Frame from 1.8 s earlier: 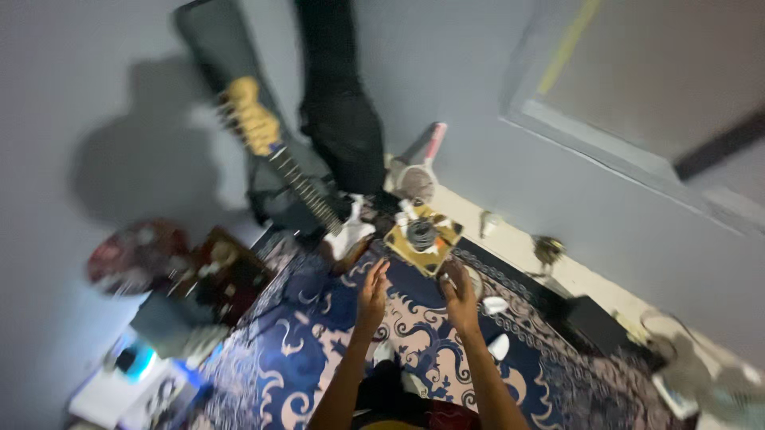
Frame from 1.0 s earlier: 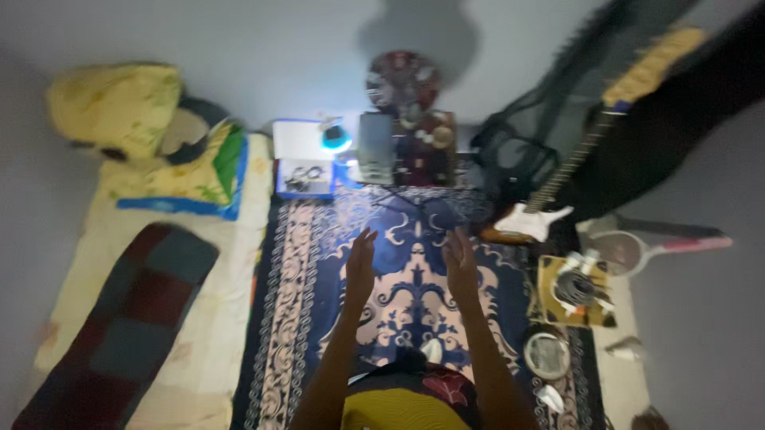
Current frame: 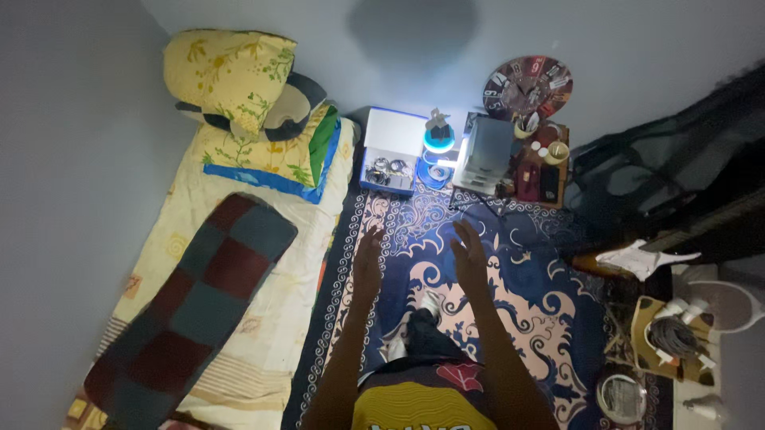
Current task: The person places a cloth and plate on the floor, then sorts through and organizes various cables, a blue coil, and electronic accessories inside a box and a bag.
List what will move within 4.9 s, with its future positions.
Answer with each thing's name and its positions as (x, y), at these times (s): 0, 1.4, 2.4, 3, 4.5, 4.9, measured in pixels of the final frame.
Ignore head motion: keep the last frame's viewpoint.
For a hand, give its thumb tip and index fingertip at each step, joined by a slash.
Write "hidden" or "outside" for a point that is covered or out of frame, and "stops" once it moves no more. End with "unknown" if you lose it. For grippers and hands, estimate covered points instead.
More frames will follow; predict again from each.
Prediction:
white coiled cable: (439, 174) (439, 174) (439, 174) (439, 174) (425, 188) (407, 179)
left hand: (374, 243)/(376, 228) (356, 107)/(363, 100) (406, 167)/(412, 168) (415, 194)/(419, 192) (416, 190)/(417, 188) (400, 183)/(401, 181)
right hand: (452, 240)/(462, 222) (405, 133)/(417, 121) (425, 187)/(424, 186) (429, 190)/(435, 183) (416, 190)/(418, 183) (407, 180)/(409, 174)

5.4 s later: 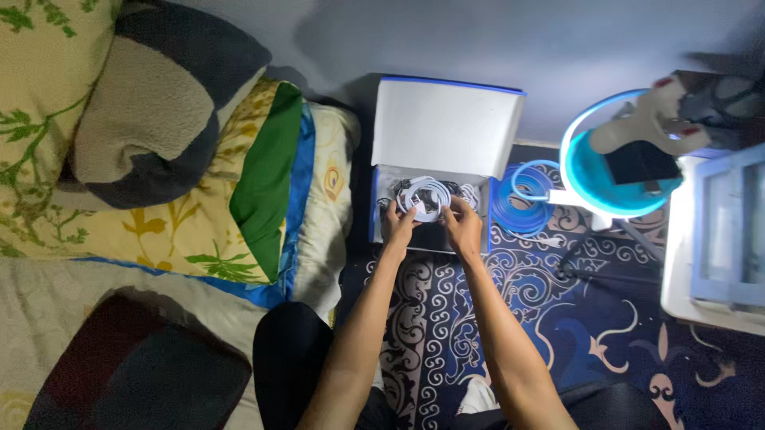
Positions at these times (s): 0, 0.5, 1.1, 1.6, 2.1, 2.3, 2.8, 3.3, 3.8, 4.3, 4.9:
white coiled cable: (426, 198) (412, 196) (414, 197) (400, 195) stops
large blue cable coil: (520, 203) (520, 203) (520, 203) (520, 203) (520, 203) (520, 203) (525, 212) (540, 236) (544, 244) (539, 243) (533, 239)
left hand: (414, 209)/(406, 197) (403, 209)/(383, 194) (410, 213)/(399, 198) (459, 209)/(451, 186) (523, 234)/(527, 209) (537, 245)/(539, 221) (522, 245)/(505, 225) (522, 256)/(490, 240) (515, 261)/(495, 252) (511, 259)/(493, 248) (506, 257)/(492, 248)
right hand: (444, 208)/(450, 198) (429, 200)/(434, 193) (435, 204)/(435, 197) (503, 211)/(498, 206) (544, 237)/(545, 231) (543, 235)/(551, 220) (525, 244)/(530, 215) (532, 259)/(538, 247) (545, 270)/(567, 264) (546, 269)/(566, 262) (528, 247)/(574, 264)

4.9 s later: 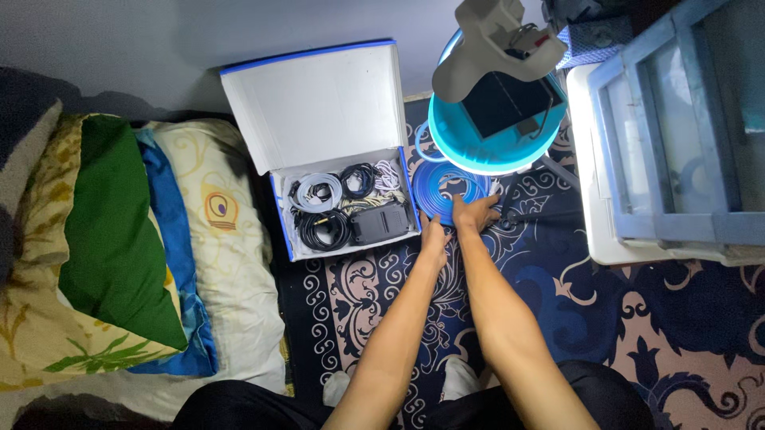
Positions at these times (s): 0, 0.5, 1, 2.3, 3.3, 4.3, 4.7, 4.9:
large blue cable coil: (449, 189) (448, 192) (456, 198) (308, 197) (300, 196) (271, 195) (259, 198) (253, 199)
left hand: (436, 214)/(423, 207) (428, 217)/(430, 208) (418, 209)/(443, 199) (302, 190)/(309, 180) (314, 189)/(317, 183) (321, 204)/(316, 190) stops
right hand: (454, 195)/(503, 195) (457, 199)/(501, 196) (468, 208)/(490, 198) (370, 179)/(386, 167) (389, 173)/(393, 168) (390, 185)/(392, 175) (394, 190)/(395, 183) (395, 191)/(394, 183)

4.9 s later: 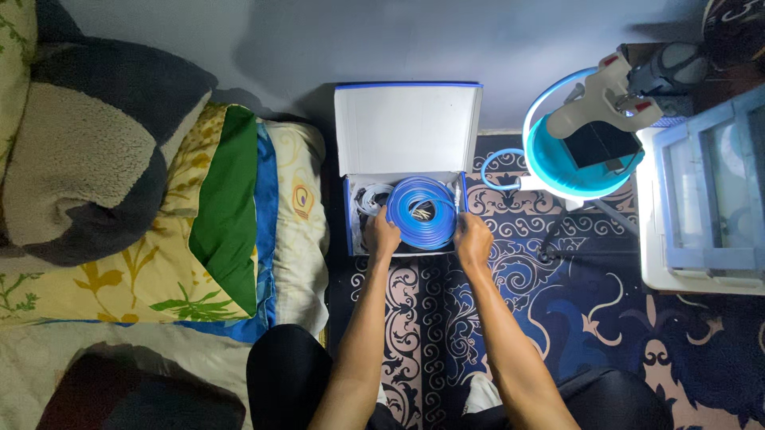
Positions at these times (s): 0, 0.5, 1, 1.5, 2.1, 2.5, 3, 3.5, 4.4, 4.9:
large blue cable coil: (422, 213) (420, 209) (401, 152) (401, 152) (401, 152) (401, 152) (401, 152) (401, 152) (401, 152) hidden
left hand: (392, 222)/(386, 205) (392, 226)/(385, 207) (382, 223)/(381, 214) (379, 215)/(379, 210) (380, 198)/(376, 190) (333, 179)/(340, 164) unknown
right hand: (460, 223)/(461, 215) (455, 229)/(458, 217) (453, 232)/(458, 218) (446, 230)/(457, 211) (444, 216)/(464, 180) (544, 203)/(584, 118) unknown

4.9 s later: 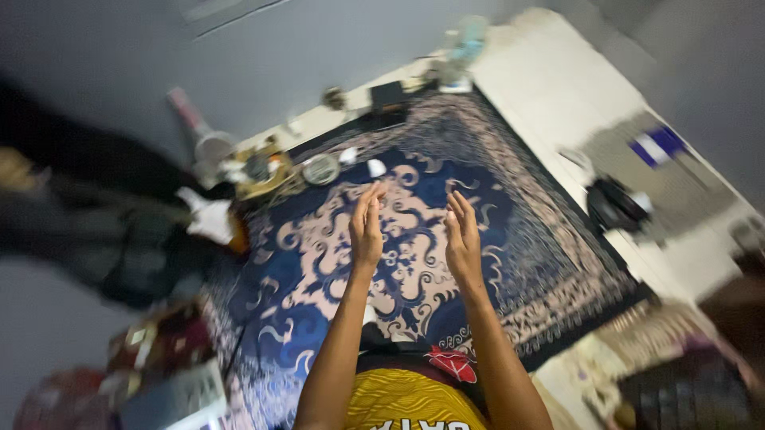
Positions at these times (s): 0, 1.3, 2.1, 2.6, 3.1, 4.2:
left hand: (372, 201)/(377, 185) outside outside outside outside outside
right hand: (452, 214)/(455, 195) outside outside outside outside outside

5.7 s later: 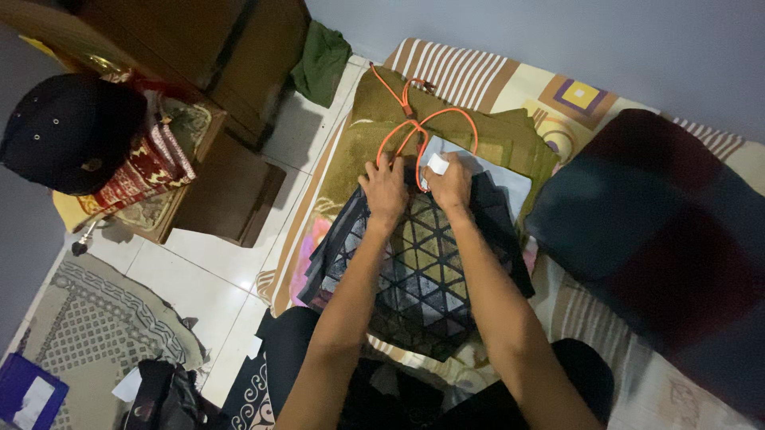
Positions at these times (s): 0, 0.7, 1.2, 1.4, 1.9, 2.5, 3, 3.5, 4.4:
white charger plug: (438, 164) (454, 162) (453, 178) (469, 208) (511, 285) outside hidden hidden hidden
small black adapter: hidden (381, 178) (370, 194) (384, 222) (410, 299) outside hidden hidden hidden
left hand: (397, 180)/(398, 157) (392, 184)/(371, 172) (385, 197)/(362, 199) (402, 224)/(376, 210) (414, 309)/(418, 278) outside unknown
right hand: (424, 167)/(443, 156) (445, 161)/(461, 148) (443, 182)/(462, 165) (458, 213)/(487, 195) (498, 313)/(536, 270) outside unknown

